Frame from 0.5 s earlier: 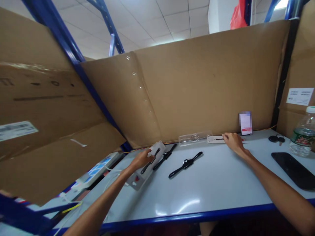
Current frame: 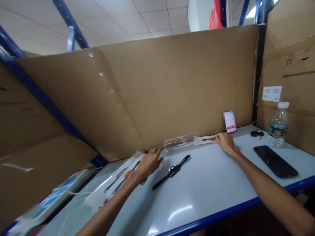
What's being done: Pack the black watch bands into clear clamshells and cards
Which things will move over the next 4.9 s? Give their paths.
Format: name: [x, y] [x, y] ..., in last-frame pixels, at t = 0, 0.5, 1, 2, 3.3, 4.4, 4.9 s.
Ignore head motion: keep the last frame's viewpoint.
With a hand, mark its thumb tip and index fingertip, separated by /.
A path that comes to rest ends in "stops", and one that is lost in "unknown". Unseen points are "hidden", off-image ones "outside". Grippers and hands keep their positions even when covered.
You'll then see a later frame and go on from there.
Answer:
black watch with band: [172, 170] [172, 170] [172, 170] [172, 170] [182, 137] [173, 150] [185, 156]
clear plastic clamshell: [181, 141] [181, 140] [180, 141] [176, 143] [163, 153] [177, 159] [187, 163]
left hand: [161, 157]/[161, 150] [178, 147]/[179, 149] [176, 148]/[180, 147] [165, 136]/[172, 132] [154, 147]/[165, 142] [172, 150]/[178, 148] [181, 151]/[191, 149]
right hand: [217, 137]/[218, 139] [215, 138]/[215, 141] [213, 139]/[213, 142] [186, 155]/[190, 158] [193, 140]/[196, 147] [184, 156]/[186, 154] [195, 135]/[199, 140]

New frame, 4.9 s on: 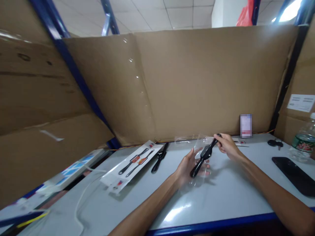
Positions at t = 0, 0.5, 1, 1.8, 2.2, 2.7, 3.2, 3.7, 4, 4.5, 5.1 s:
black watch with band: [206, 153] [191, 155] [177, 151] [164, 147] [158, 148] [162, 147] [161, 148] [163, 148] [157, 147] hidden hidden
clear plastic clamshell: [201, 161] [188, 160] [179, 153] [169, 149] [163, 149] [166, 148] [165, 148] [167, 147] [160, 145] [166, 139] hidden
white and yellow watch card: [231, 142] [222, 141] [226, 145] [231, 138] [205, 164] [211, 166] [202, 168] [195, 170] [189, 168] [182, 158] [180, 155]
left hand: [196, 148]/[204, 148] [184, 148]/[193, 147] [171, 144]/[180, 140] [156, 143]/[168, 137] [149, 145]/[161, 138] [153, 142]/[164, 138] [152, 145]/[164, 138] [157, 145]/[168, 140] [153, 146]/[162, 140] [167, 144]/[178, 140] [169, 145]/[182, 141]
right hand: [212, 134]/[215, 140] [226, 141]/[226, 137] [231, 152]/[234, 148] [230, 144]/[234, 141] [209, 173]/[199, 160] [207, 167]/[202, 165] [204, 179]/[197, 164] [192, 179]/[195, 168] [197, 172]/[205, 178] [192, 165]/[194, 175] [186, 171]/[190, 174]

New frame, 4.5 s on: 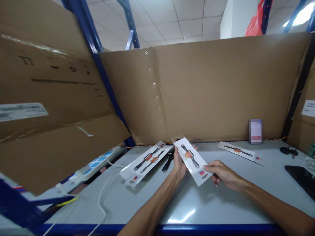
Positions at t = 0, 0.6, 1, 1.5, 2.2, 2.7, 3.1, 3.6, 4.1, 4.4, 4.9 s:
black watch with band: [170, 157] [170, 157] [170, 157] [170, 157] [175, 150] [179, 148] [198, 155] [198, 156] [201, 151] [215, 140] [213, 142]
clear plastic clamshell: [193, 143] [193, 143] [193, 143] [193, 143] [193, 143] [193, 143] [193, 143] [196, 144] [197, 157] [199, 150] [200, 154]
white and yellow watch card: [192, 160] [190, 156] [194, 154] [207, 163] [218, 169] [196, 170] [165, 164] stops
left hand: [177, 145]/[188, 142] [180, 146]/[192, 144] [190, 145]/[196, 148] [186, 150]/[185, 146] [176, 157]/[175, 154] [183, 143]/[180, 144] [201, 155]/[199, 150] [200, 154]/[198, 152] [199, 151]/[200, 149] [193, 148]/[191, 145] unknown
right hand: [202, 167]/[204, 176] [197, 172]/[200, 175] [197, 171]/[200, 174] [208, 160]/[206, 165] [234, 178]/[229, 175] [211, 166]/[205, 166] [210, 154]/[209, 159] [208, 152]/[208, 146] [200, 159]/[203, 162] [215, 145]/[215, 150] [213, 149]/[213, 152]

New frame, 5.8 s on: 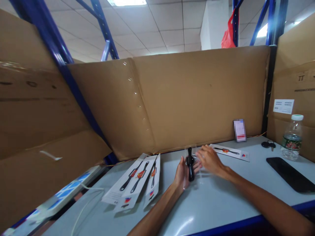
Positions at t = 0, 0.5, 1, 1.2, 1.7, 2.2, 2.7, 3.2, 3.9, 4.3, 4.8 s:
black watch with band: [190, 162] [177, 159] [173, 160] [174, 160] [174, 159] [173, 157] [177, 154] [188, 156] [203, 159] [206, 161] [206, 161]
clear plastic clamshell: [191, 167] [178, 161] [175, 160] [175, 160] [175, 158] [175, 155] [179, 152] hidden hidden hidden hidden
white and yellow watch card: [228, 151] [224, 150] [216, 172] [215, 180] [206, 187] [193, 185] [188, 175] [191, 164] [205, 165] [208, 166] [208, 166]
left hand: [185, 155]/[192, 155] [170, 155]/[178, 152] [168, 155]/[174, 153] [168, 155]/[173, 153] unknown
right hand: [197, 153]/[197, 157] [226, 154]/[226, 151] [217, 178]/[206, 165] [214, 185]/[208, 178] [204, 190]/[206, 188] [202, 206]/[190, 177] [196, 193]/[182, 170] [192, 197]/[184, 160] [200, 156]/[204, 163] [213, 153]/[215, 154] [213, 155]/[214, 154]

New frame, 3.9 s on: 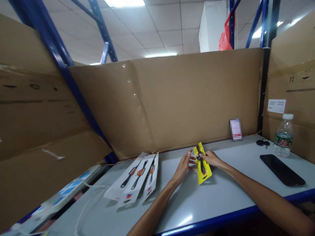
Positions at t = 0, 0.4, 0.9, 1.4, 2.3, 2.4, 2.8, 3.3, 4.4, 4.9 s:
packaged black watch on card: [128, 175] [128, 175] [128, 175] [128, 175] [129, 176] [129, 177] [159, 181] [170, 177] [175, 174] [173, 184]
packaged black watch on card: [139, 176] [139, 176] [139, 176] [139, 176] [139, 176] [139, 176] [139, 176] [139, 176] [197, 197] [190, 169]
black watch with band: [200, 158] [203, 160] [203, 160] [203, 160] [203, 160] [203, 160] [203, 160] [208, 157] [216, 157] [216, 157]
white and yellow watch card: [152, 174] [152, 174] [153, 171] [200, 168] stops
white and yellow watch card: [202, 163] [205, 165] [205, 165] [205, 165] [205, 165] [205, 165] [205, 165] [210, 162] [219, 162] [219, 162]
left hand: [191, 152]/[194, 151] [190, 157]/[192, 156] [155, 167]/[156, 167] [172, 162]/[172, 157] unknown
right hand: [198, 155]/[201, 162] [210, 152]/[212, 153] [210, 154]/[211, 152] [211, 154]/[211, 153] [211, 155]/[210, 153] [211, 155]/[211, 153] [211, 155]/[210, 154] [204, 159]/[205, 154] outside/[194, 209] [159, 234]/[169, 191]

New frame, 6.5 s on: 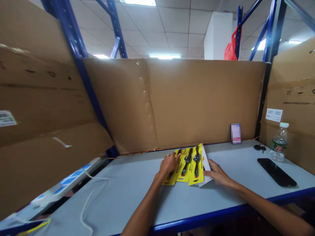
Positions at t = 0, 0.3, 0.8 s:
packaged black watch on card: [206, 165] [197, 169] [216, 154]
packaged black watch on card: [173, 167] [165, 168] [168, 163]
black watch with band: [197, 159] [187, 163] [190, 160]
white and yellow watch card: [197, 165] [187, 169] [189, 164]
left hand: [180, 155]/[177, 155] [170, 162]/[165, 160] [170, 154]/[166, 153]
right hand: [203, 173]/[203, 166] [195, 176]/[195, 169] [218, 159]/[215, 157]

